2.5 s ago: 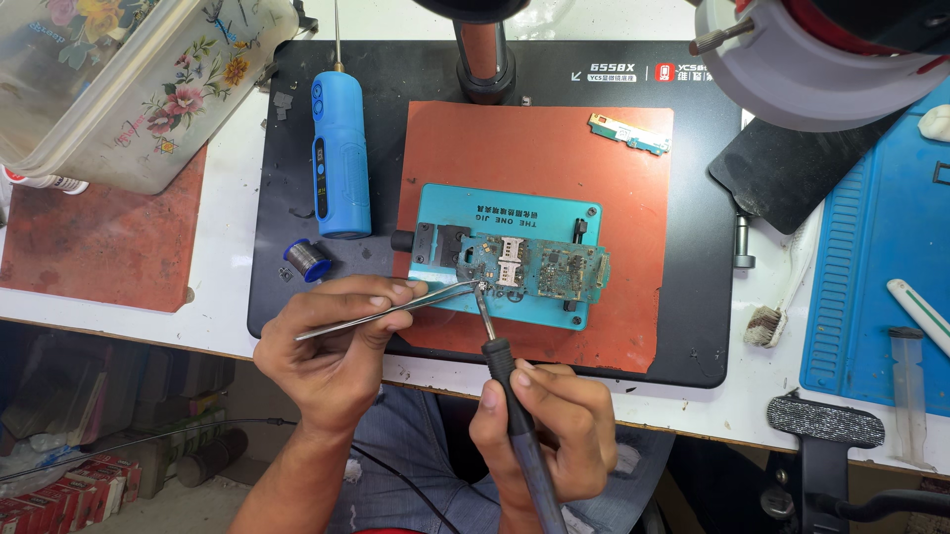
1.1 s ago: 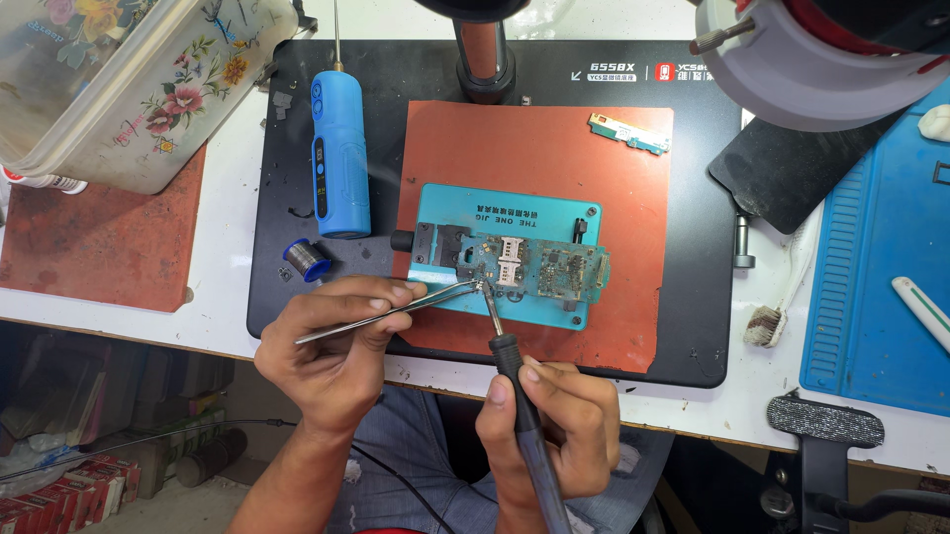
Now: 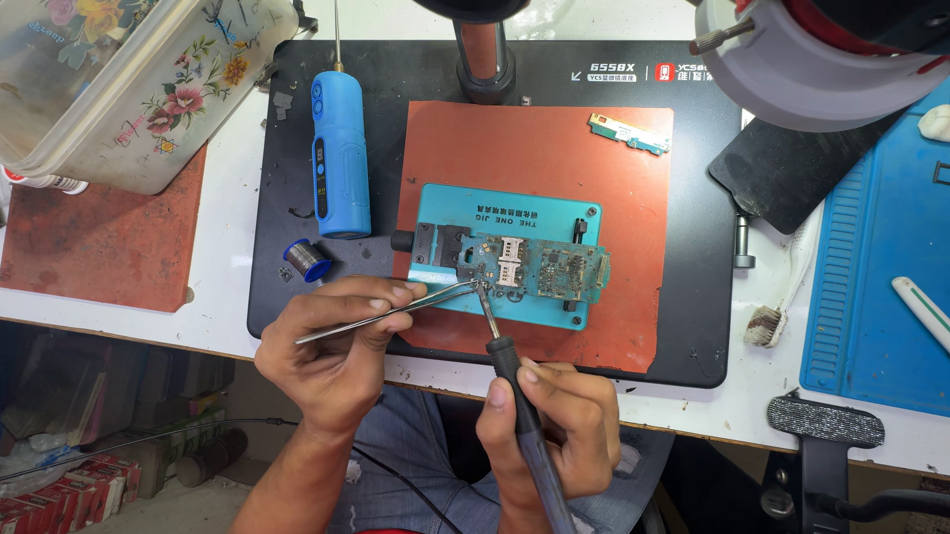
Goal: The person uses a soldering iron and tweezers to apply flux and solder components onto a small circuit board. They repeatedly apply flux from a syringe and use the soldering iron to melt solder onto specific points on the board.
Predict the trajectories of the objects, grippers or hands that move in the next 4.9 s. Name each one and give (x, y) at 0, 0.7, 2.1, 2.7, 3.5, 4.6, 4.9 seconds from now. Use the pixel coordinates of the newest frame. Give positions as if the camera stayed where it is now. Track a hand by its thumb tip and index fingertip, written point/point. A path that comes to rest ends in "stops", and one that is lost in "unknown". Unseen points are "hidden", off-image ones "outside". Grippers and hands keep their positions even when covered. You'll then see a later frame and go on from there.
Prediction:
black-handled soldering iron: (518, 402) (524, 389) (531, 397) (540, 391) (540, 395) (540, 387) (540, 387)
right hand: (498, 378)/(530, 376) (494, 360)/(529, 355) (508, 375)/(541, 370) (514, 371)/(550, 369) (519, 369)/(551, 366) (518, 358)/(547, 361) (517, 358)/(548, 360)

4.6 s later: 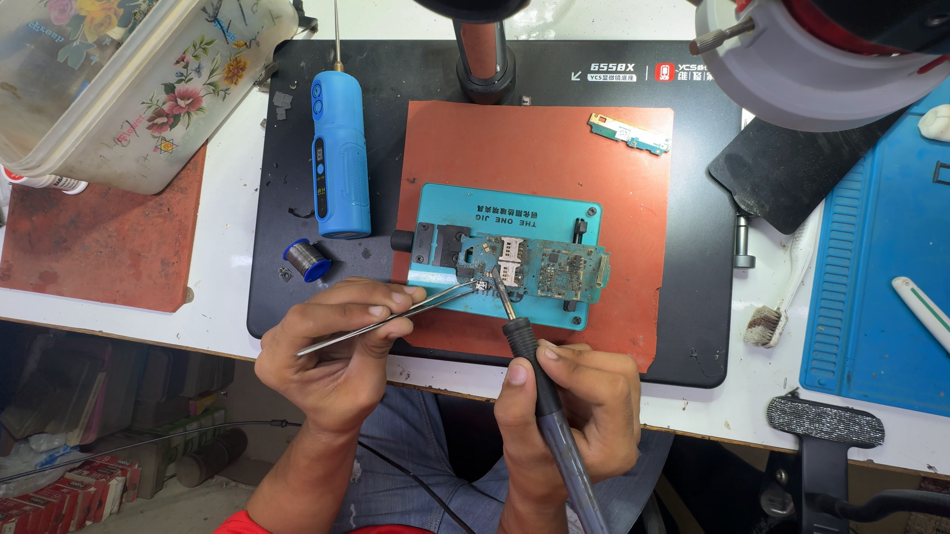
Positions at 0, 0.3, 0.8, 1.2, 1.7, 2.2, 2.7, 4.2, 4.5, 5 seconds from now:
right hand: (519, 358)/(547, 361) (517, 358)/(549, 361) (531, 373)/(557, 371) (524, 363)/(554, 367) (514, 363)/(547, 364) (523, 360)/(553, 363) (520, 360)/(550, 361) (516, 372)/(546, 371) stops

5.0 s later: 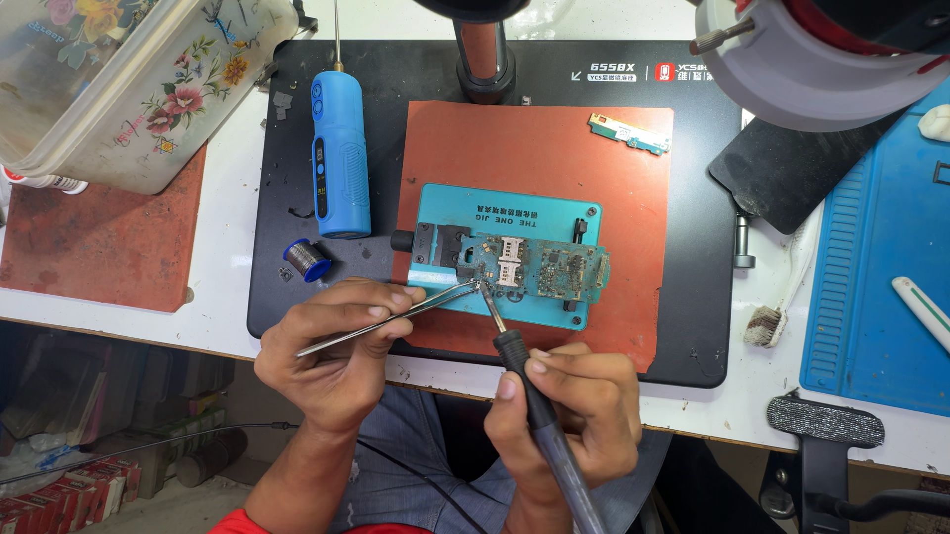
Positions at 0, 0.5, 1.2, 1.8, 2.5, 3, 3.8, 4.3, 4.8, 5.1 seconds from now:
black-handled soldering iron: (534, 399) (535, 401) (543, 399) (537, 401) (535, 402) (552, 411) stops
right hand: (508, 371)/(541, 370) (509, 372)/(539, 371) (519, 370)/(549, 369) (512, 369)/(542, 370) (506, 372)/(536, 368) (528, 383)/(561, 385) stops

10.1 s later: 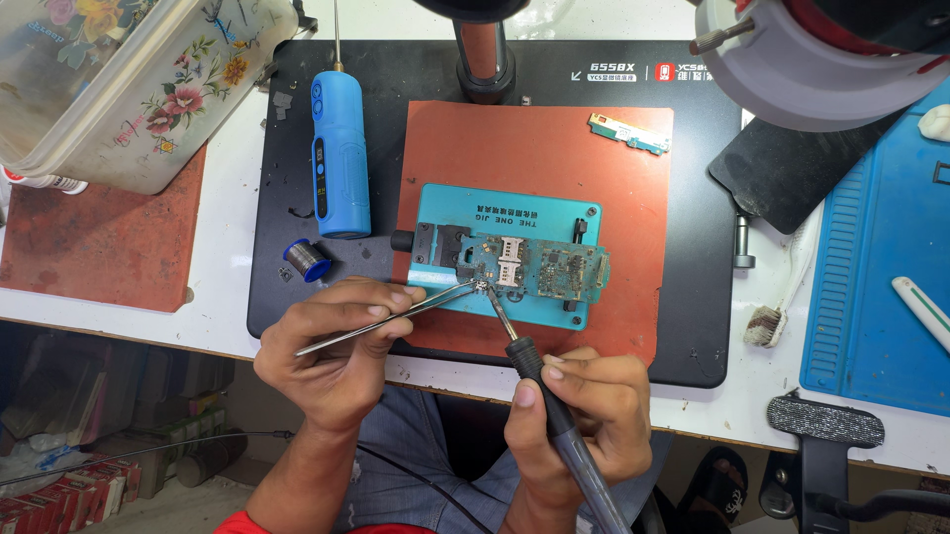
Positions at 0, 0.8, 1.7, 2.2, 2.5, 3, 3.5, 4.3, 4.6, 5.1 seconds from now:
left hand: (401, 313)/(373, 308) (401, 315)/(373, 310) (400, 318)/(373, 310) (402, 320)/(374, 314) (402, 320)/(372, 309) (401, 314)/(383, 298) (395, 315)/(379, 293) (383, 343)/(367, 312) (379, 346)/(363, 308) (372, 343)/(355, 309)

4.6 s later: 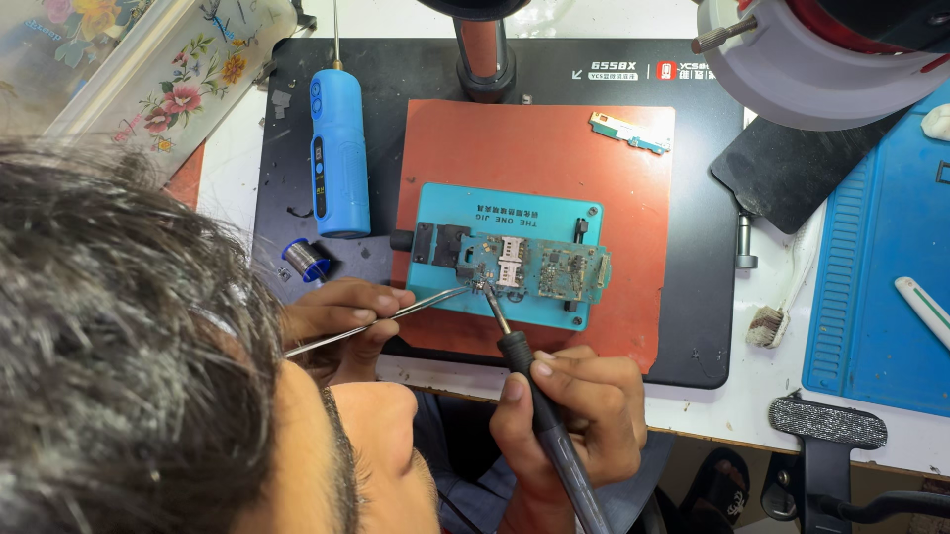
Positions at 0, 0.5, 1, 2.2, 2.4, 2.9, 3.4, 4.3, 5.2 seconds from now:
curved metal tweezers: (378, 322) (384, 319) (389, 319) (393, 341) (390, 338) (385, 326) (385, 324) (388, 335) (400, 345)
black-handled soldering iron: (539, 400) (540, 401) (538, 401) (520, 402) (520, 405) (519, 407) (515, 405) (530, 414) (529, 414)
left hand: (380, 340)/(365, 302) (373, 338)/(357, 304) (360, 343)/(346, 310) (424, 319)/(383, 325) (420, 313)/(382, 321) (404, 306)/(379, 310) (405, 309)/(378, 309) (414, 319)/(383, 320) (433, 333)/(391, 330)
right hand: (511, 370)/(542, 367) (510, 370)/(541, 370) (511, 369)/(542, 371) (498, 372)/(528, 374) (499, 376)/(530, 378) (498, 382)/(528, 380) (495, 381)/(525, 379) (511, 389)/(542, 389) (509, 392)/(540, 388)

